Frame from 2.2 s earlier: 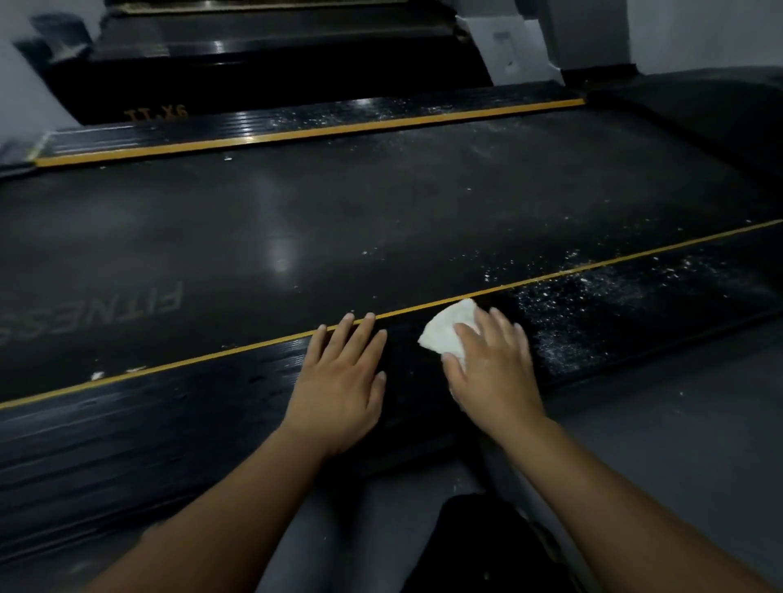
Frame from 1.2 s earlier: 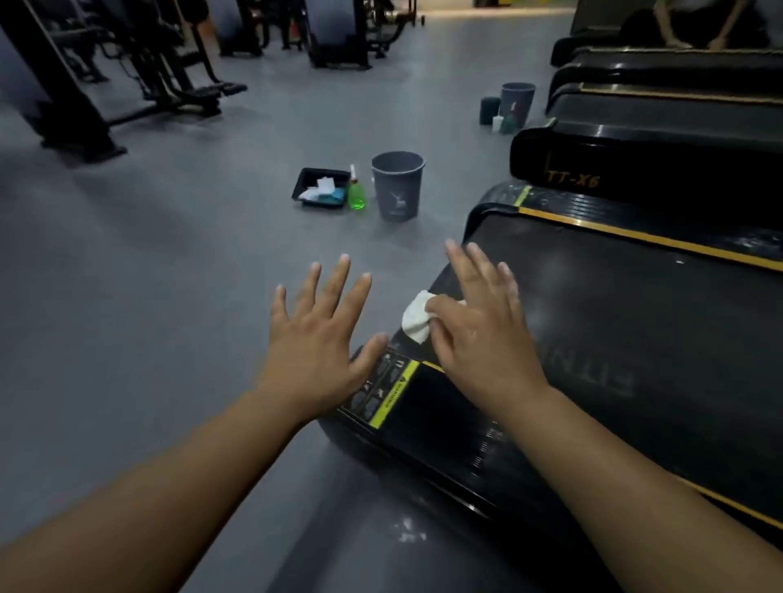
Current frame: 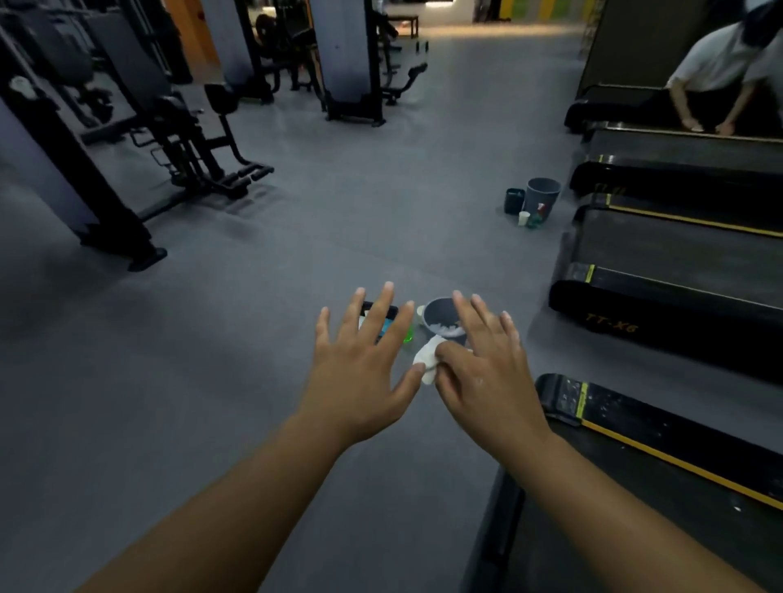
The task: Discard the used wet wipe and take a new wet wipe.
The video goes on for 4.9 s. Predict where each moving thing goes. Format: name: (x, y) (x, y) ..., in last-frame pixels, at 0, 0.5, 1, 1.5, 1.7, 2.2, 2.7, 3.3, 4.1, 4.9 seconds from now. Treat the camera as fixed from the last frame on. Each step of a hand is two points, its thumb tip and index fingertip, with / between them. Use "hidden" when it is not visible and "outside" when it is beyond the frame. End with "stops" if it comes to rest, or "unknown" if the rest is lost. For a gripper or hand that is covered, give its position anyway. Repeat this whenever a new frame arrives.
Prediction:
white wet wipe: (431, 358) (431, 311) (444, 300) (447, 326) stops
white wet wipe: hidden hidden hidden hidden hidden hidden hidden hidden (359, 297) (364, 318)
left hand: (420, 362)/(405, 307) (390, 264)/(393, 238) (412, 238)/(418, 227) (429, 250)/(433, 244) (422, 258)/(425, 252) (359, 247)/(362, 242) (350, 281)/(352, 276) (357, 330)/(361, 322) (355, 299)/(355, 291) (356, 320)/(356, 317)
right hand: (442, 364)/(445, 367) (409, 260)/(411, 265) (432, 242)/(430, 242) (446, 271)/(445, 267) (438, 271)/(440, 266) (368, 252)/(372, 246) (359, 288)/(362, 279) (361, 335)/(365, 323) (359, 301)/(360, 300) (364, 324)/(368, 314)

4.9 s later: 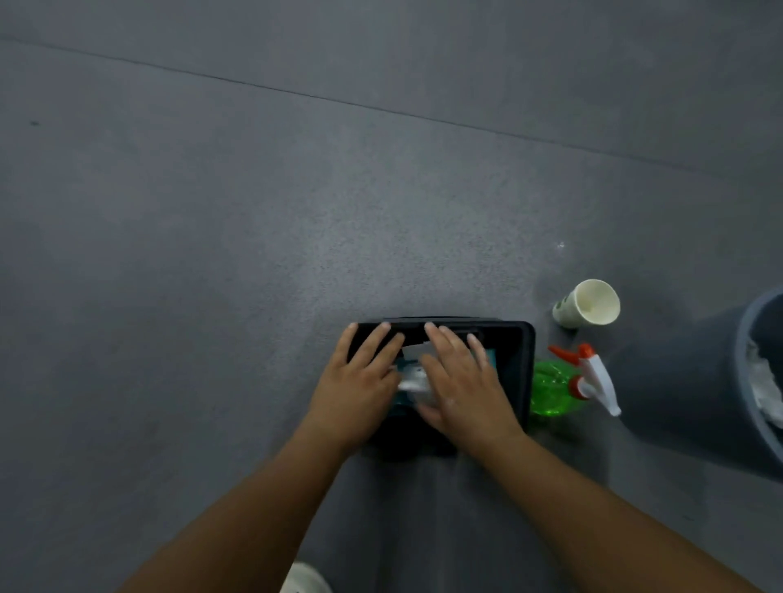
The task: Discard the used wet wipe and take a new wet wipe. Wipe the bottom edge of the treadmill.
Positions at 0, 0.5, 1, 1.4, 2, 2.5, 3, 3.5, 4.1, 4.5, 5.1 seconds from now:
white wet wipe: (415, 380) (419, 381) (431, 386) outside hidden hidden hidden hidden hidden hidden hidden
left hand: (386, 390)/(382, 379) (386, 413)/(401, 397) (409, 425)/(401, 384) (608, 431)/(527, 244) unknown
right hand: (421, 404)/(426, 362) (435, 400)/(433, 389) (447, 382)/(453, 384) (775, 420)/outside unknown

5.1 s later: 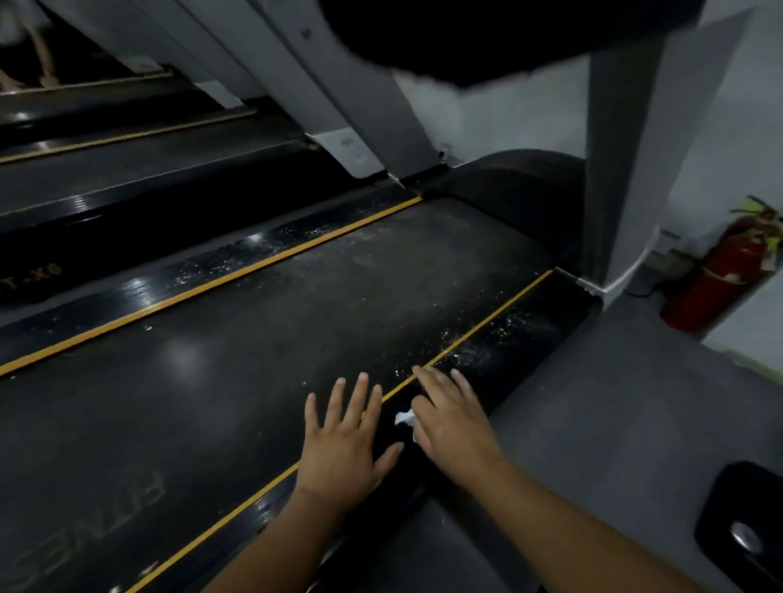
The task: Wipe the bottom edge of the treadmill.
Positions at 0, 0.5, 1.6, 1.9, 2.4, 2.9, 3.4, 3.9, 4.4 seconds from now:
white wet wipe: (406, 419) (409, 446) (410, 443) (414, 442) (402, 448) (439, 421) (418, 436) (424, 436) (399, 415)
left hand: (398, 447)/(371, 403) (406, 482)/(395, 450) (368, 434)/(368, 427) (380, 447)/(377, 432) (365, 455)/(364, 442) (377, 449)/(376, 424) (382, 453)/(376, 430) (371, 464)/(364, 435) (362, 471)/(348, 445)
right hand: (417, 425)/(421, 419) (419, 460)/(416, 457) (419, 419)/(413, 398) (416, 406)/(409, 408) (418, 451)/(421, 452) (408, 439)/(411, 399) (385, 465)/(388, 431) (401, 468)/(394, 435) (365, 441)/(368, 404)

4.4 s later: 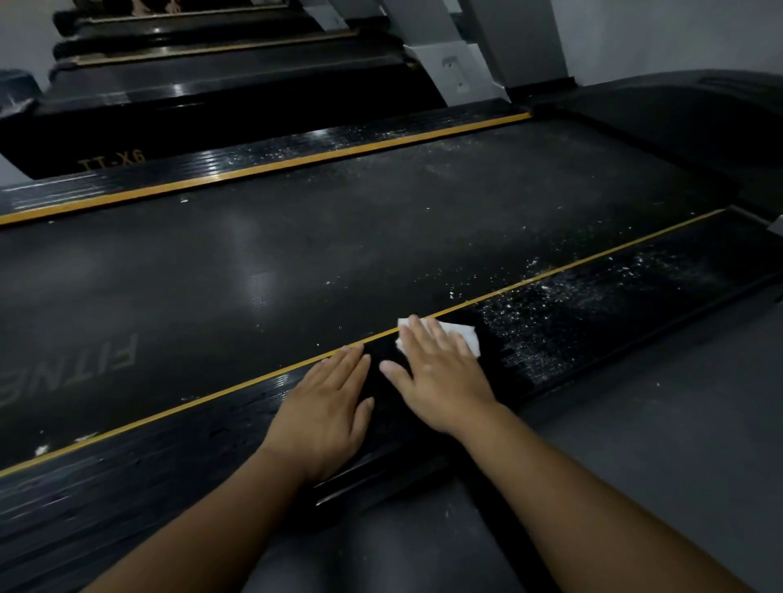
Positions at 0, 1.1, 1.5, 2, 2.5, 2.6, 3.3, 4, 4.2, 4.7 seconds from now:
white wet wipe: (440, 339) (454, 359) (419, 377) (436, 389) (448, 375) (461, 369) (455, 370) (494, 370) (544, 347) (505, 332)
left hand: (369, 399)/(361, 364) (365, 395)/(362, 354) (378, 388)/(379, 344) (377, 386)/(380, 342) (386, 383)/(386, 340) (389, 381)/(389, 335) (415, 373)/(413, 326) (438, 369)/(433, 325) (444, 366)/(436, 323) (445, 364)/(439, 320)
right hand: (382, 360)/(399, 317) (397, 389)/(412, 335) (430, 401)/(402, 390) (402, 435)/(400, 388) (450, 398)/(421, 383) (453, 395)/(422, 358) (421, 405)/(433, 365) (447, 403)/(470, 366) (493, 367)/(521, 331) (466, 357)/(475, 321)

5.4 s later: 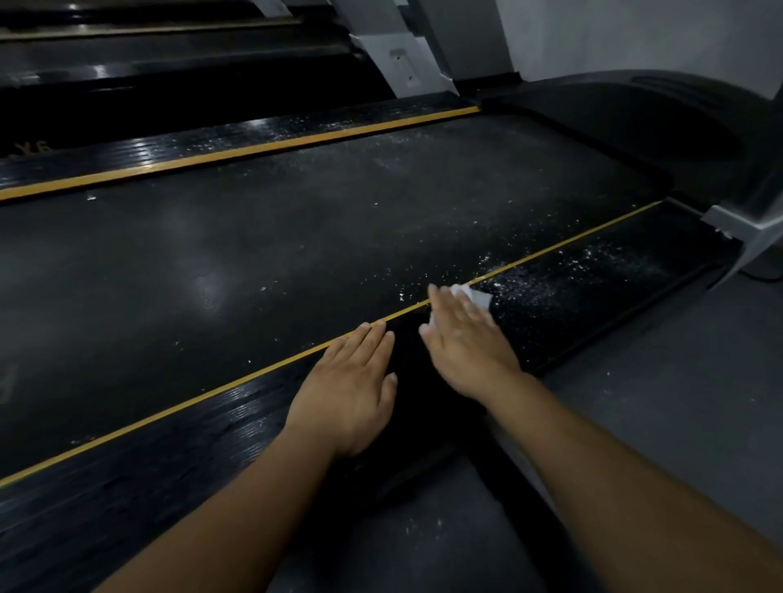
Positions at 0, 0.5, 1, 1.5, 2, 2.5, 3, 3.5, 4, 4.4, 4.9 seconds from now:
white wet wipe: (465, 304) (427, 332) (445, 309) (451, 302) (422, 325) (443, 300) (442, 304) (431, 328) (465, 303) (469, 326) (463, 380)
left hand: (395, 370)/(393, 321) (396, 369)/(390, 318) (395, 366)/(390, 317) (395, 368)/(390, 319) (396, 367)/(390, 318) (396, 367)/(391, 317) (397, 364)/(391, 315) (397, 365)/(392, 316) (397, 365)/(392, 316) (411, 375)/(395, 323) (418, 386)/(395, 334)
right hand: (425, 322)/(434, 284) (415, 359)/(402, 314) (446, 331)/(431, 311) (435, 319)/(426, 300) (446, 326)/(419, 320) (417, 320)/(422, 313) (438, 324)/(424, 307) (412, 362)/(411, 320) (438, 316)/(446, 288) (434, 354)/(442, 315) (440, 441)/(446, 384)

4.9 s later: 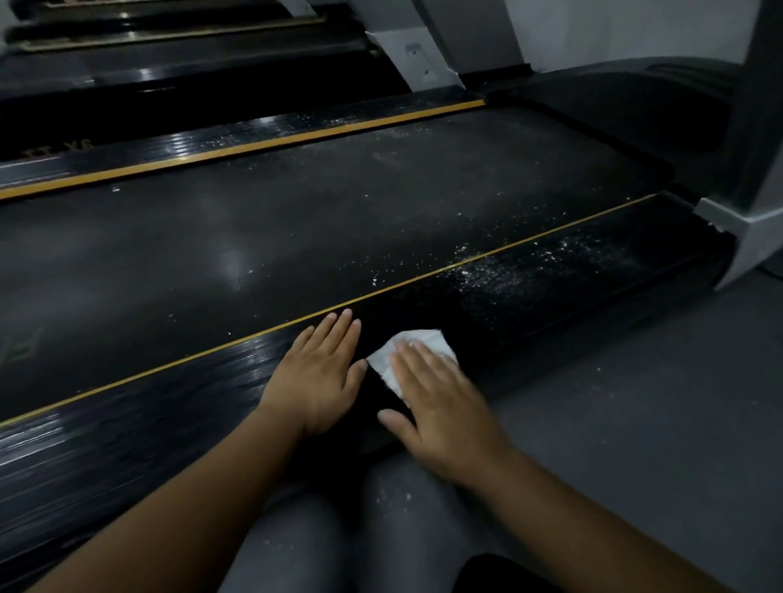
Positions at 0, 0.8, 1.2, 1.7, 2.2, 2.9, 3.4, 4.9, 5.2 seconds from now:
white wet wipe: (412, 357) (408, 310) (419, 295) (417, 282) (407, 302) (425, 324) (450, 286) (408, 286) (416, 280)
left hand: (363, 358)/(357, 313) (378, 338)/(381, 296) (376, 339)/(375, 314) (377, 334)/(375, 301) (376, 330)/(376, 292) (384, 329)/(372, 292) stops
right hand: (381, 408)/(400, 362) (376, 338)/(386, 307) (402, 317)/(409, 291) (387, 300)/(398, 276) (382, 334)/(385, 298) (394, 367)/(392, 332) (415, 302)/(423, 277) (399, 303)/(390, 288) (400, 300)/(399, 282)

